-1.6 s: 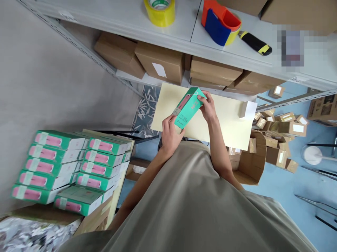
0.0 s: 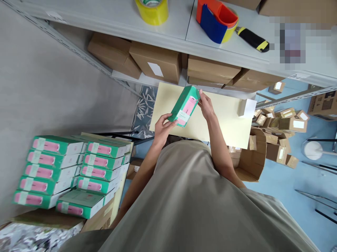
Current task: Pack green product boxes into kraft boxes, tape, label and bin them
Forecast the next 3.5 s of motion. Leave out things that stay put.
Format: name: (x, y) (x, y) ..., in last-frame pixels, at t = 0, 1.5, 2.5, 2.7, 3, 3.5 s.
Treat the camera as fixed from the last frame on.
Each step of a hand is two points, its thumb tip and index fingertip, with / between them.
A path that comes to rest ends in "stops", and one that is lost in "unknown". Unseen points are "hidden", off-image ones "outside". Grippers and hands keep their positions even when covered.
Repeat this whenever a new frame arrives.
green and pink product box: (185, 106) (162, 95) (123, 150) stops
left hand: (178, 121)/(172, 116) (163, 107)/(160, 106) outside outside outside outside

